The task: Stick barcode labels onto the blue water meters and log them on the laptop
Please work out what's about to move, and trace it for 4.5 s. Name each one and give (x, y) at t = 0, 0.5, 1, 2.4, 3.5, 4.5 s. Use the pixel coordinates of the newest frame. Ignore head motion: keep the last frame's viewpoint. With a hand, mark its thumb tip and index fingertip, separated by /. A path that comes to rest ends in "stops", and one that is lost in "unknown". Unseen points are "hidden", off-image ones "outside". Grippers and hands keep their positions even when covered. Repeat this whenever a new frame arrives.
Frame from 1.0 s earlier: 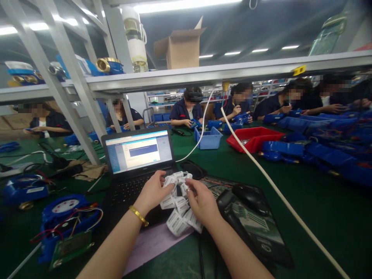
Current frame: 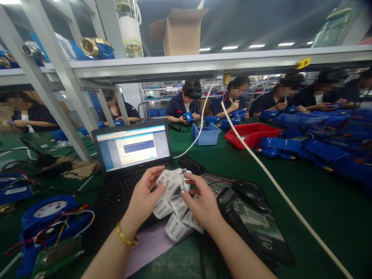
bunch of white barcode tags: (176, 205) (183, 203) (173, 206) (184, 207) (179, 211) (182, 210)
left hand: (166, 183)/(163, 170) (177, 197)/(178, 182) (173, 188)/(171, 181) (176, 196)/(173, 177) (170, 185)/(164, 184) (175, 190)/(174, 196)
right hand: (185, 193)/(183, 177) (187, 188)/(184, 189) (186, 198)/(177, 199) (189, 189)/(191, 176) (185, 194)/(181, 189) (190, 192)/(184, 184)

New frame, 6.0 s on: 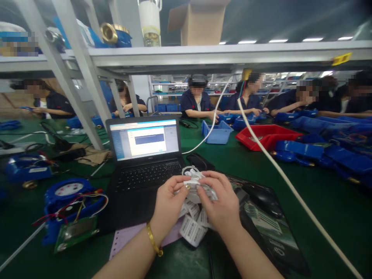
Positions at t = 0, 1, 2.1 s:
bunch of white barcode tags: (194, 205) (192, 206) (179, 213)
blue water meter with wired green circuit board: (71, 208) (71, 208) (34, 233)
left hand: (192, 186)/(191, 181) (56, 211)/(102, 190) (52, 230)/(62, 228)
right hand: (204, 185)/(201, 183) (208, 184)/(210, 187) (183, 202)/(188, 203)

